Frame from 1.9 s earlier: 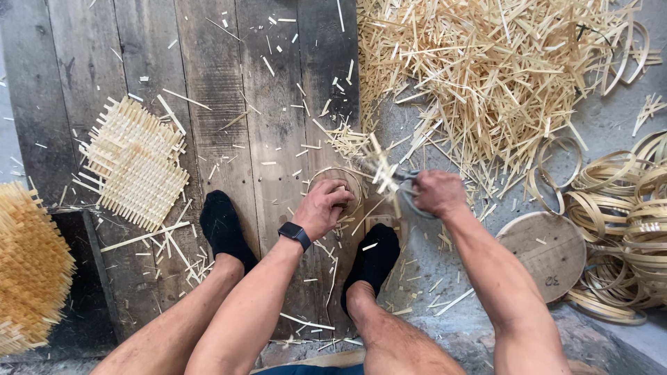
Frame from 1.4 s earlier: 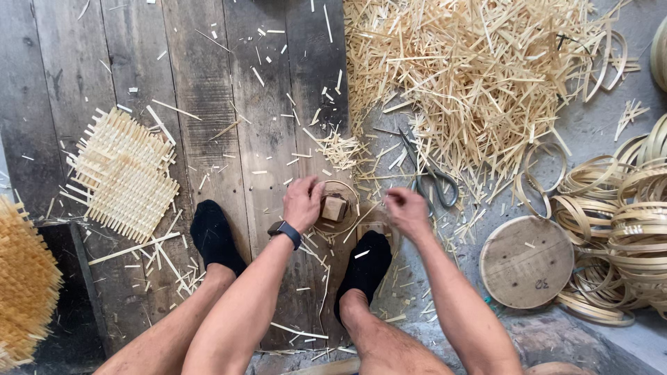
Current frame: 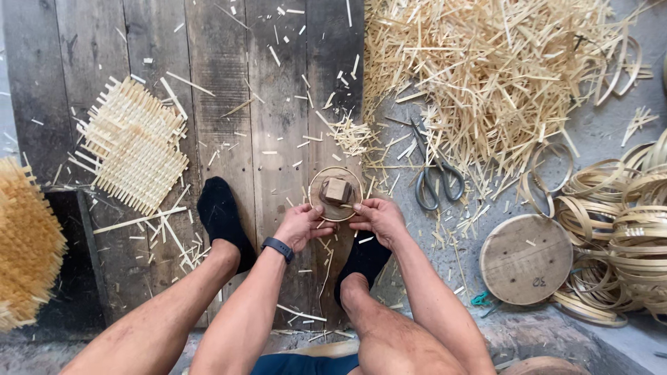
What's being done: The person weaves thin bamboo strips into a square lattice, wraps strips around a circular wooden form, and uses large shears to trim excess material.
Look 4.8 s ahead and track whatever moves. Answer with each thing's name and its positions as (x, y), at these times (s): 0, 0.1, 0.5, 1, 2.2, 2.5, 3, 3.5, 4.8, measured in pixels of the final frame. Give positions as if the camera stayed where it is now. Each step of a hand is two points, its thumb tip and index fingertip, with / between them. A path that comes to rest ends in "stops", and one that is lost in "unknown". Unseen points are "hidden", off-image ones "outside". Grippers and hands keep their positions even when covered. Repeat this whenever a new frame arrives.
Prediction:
round wooden form with block handle: (336, 192) (336, 191) (340, 192) (330, 194) (346, 193) (347, 193) (321, 183) (320, 174) hidden
small round woven bamboo dish: (336, 195) (335, 193) (338, 195) (323, 189) (303, 123) (281, 27) outside stops
woven bamboo lattice piece: (141, 170) (141, 170) (141, 170) (141, 170) (141, 170) (141, 170) (141, 170) (131, 158) (306, 180)
left hand: (319, 204)/(324, 207) (321, 203)/(326, 206) (325, 218)/(327, 202) (312, 180)/(319, 174) (278, 91)/(287, 101) (216, 21)/(247, 22) (308, 166)/(310, 164) (159, 170)/(131, 149) (289, 181)/(278, 166)
right hand: (356, 205)/(356, 207) (354, 201)/(357, 203) (364, 187)/(368, 187) (331, 206)/(343, 192) (358, 184)/(352, 191) (358, 186)/(353, 193) (346, 171)/(325, 175) (338, 180)/(334, 182) (340, 178)/(344, 175)

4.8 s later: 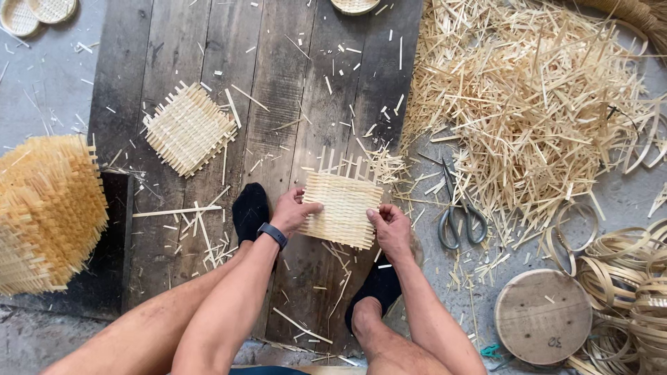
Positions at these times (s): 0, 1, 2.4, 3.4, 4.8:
thin bamboo ring: hidden hidden (421, 233) (385, 284) (340, 225)
left hand: (321, 206)/(312, 190) (271, 184)/(266, 176) (416, 264)/(416, 251) (380, 193)/(378, 239) (311, 201)/(309, 205)
right hand: (369, 212)/(373, 210) (559, 279)/(568, 279) (426, 249)/(425, 242) (390, 242)/(386, 228) (370, 220)/(372, 219)

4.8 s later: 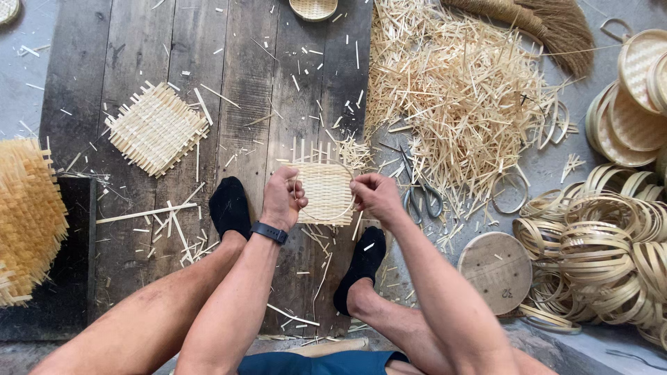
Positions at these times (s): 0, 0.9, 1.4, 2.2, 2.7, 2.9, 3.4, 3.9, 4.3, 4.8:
left hand: (297, 171)/(294, 176) (301, 186)/(295, 184) (300, 188)/(295, 183) (294, 190)/(289, 187) (329, 175)/(331, 166) (332, 173)/(332, 168) (330, 168)/(329, 168) (326, 171)/(317, 163) (304, 172)/(303, 173) (298, 175)/(300, 176)
right hand: (351, 186)/(352, 186) (346, 189)/(351, 186) (347, 187)/(351, 185) (342, 192)/(346, 189) (318, 211)/(315, 223) (320, 215)/(315, 220) (342, 171)/(348, 173) (329, 164)/(334, 166) (313, 166)/(322, 167) (311, 165)/(318, 166)

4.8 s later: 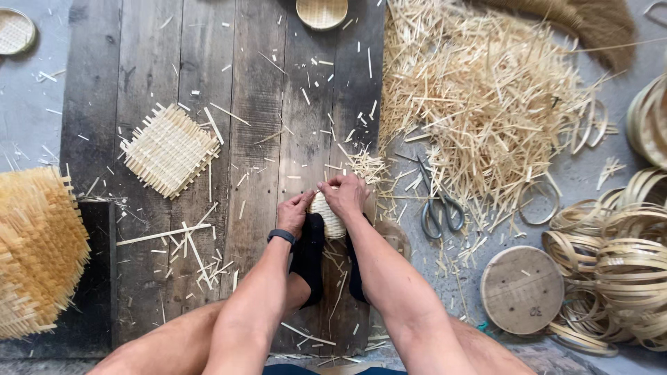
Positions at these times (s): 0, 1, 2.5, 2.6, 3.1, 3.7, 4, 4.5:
large metal shears: (438, 201) (434, 199) (395, 213) (396, 211) (402, 210) (402, 214) (391, 210) (397, 212)
round wooden form with block handle: hidden (338, 213) (357, 201) (356, 200) (361, 205) (362, 208) stops
woven bamboo lattice piece: (328, 214) (336, 209) (359, 192) (359, 191) (363, 200) (360, 202) stops
left hand: (310, 193)/(313, 193) (341, 233)/(334, 209) (361, 214)/(351, 195) (361, 214)/(351, 196) (357, 218)/(358, 199) (370, 216)/(363, 199) (367, 217)/(361, 198) (365, 218)/(350, 199)
right hand: (322, 185)/(329, 185) (431, 222)/(448, 205) (412, 224)/(418, 221) (413, 219)/(420, 217) (419, 217)/(426, 214) (418, 224)/(427, 220) (401, 222)/(415, 211) (417, 222)/(423, 218)

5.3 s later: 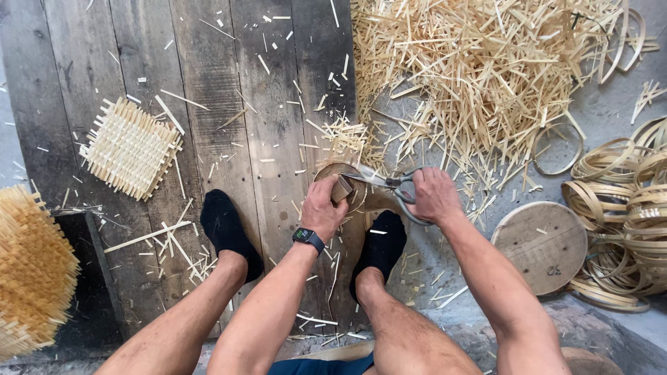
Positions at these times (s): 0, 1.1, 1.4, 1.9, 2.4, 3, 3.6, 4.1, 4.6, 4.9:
large metal shears: (391, 183) (383, 188) (393, 187) (392, 187) (425, 171) (426, 166) stops
round wooden form with block handle: (341, 189) (342, 193) (339, 191) (341, 194) (340, 197) (340, 201) (340, 203) (331, 201) (328, 202) (337, 196)
woven bamboo lattice piece: (340, 185) (339, 189) (336, 189) (338, 191) (337, 195) (339, 200) (340, 203) (332, 201) (324, 199) (329, 191)
left hand: (341, 200)/(336, 178) (345, 207)/(345, 180) (350, 210)/(346, 180) (339, 210)/(340, 181) (334, 209)/(336, 177) (320, 190)/(319, 184) (319, 190)/(317, 185) (319, 212)/(327, 211) (314, 206)/(315, 197) (323, 185)/(324, 178)
right hand: (404, 193)/(423, 181) (389, 199)/(410, 184) (407, 192)/(417, 187) (405, 194)/(419, 187) (423, 186)/(444, 186) (358, 181)/(359, 179) (359, 191)/(361, 189) (355, 206)/(355, 209) (362, 192)/(357, 201) (332, 204)/(343, 201)

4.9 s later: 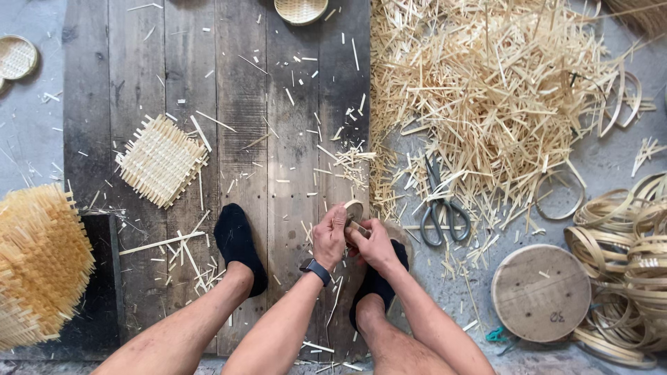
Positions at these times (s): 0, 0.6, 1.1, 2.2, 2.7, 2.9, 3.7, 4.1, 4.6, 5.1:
round wooden form with block handle: (353, 222) (362, 233) (352, 222) (337, 208) (337, 207) (338, 206) (331, 210) hidden hidden hidden
woven bamboo lattice piece: (346, 217) (309, 201) hidden hidden hidden hidden hidden hidden hidden hidden
woven bamboo lattice piece: (163, 160) (163, 160) (163, 160) (160, 149) (158, 147) (155, 145) (204, 131) (330, 208) stops
left hand: (342, 210)/(343, 204) (295, 172)/(299, 172) (338, 205)/(345, 219) (186, 185)/(168, 175) (182, 173)/(174, 170) (135, 159)/(143, 162) (215, 163)/(218, 165) (324, 236)/(309, 207) (312, 215)/(306, 204) (311, 213)/(302, 201)
right hand: (348, 230)/(359, 229) (377, 229)/(366, 233) (375, 220)/(356, 217) (364, 224)/(355, 228) (366, 226)/(357, 228) (365, 224)/(357, 226) (375, 213)/(363, 213) (357, 214)/(359, 208) stops

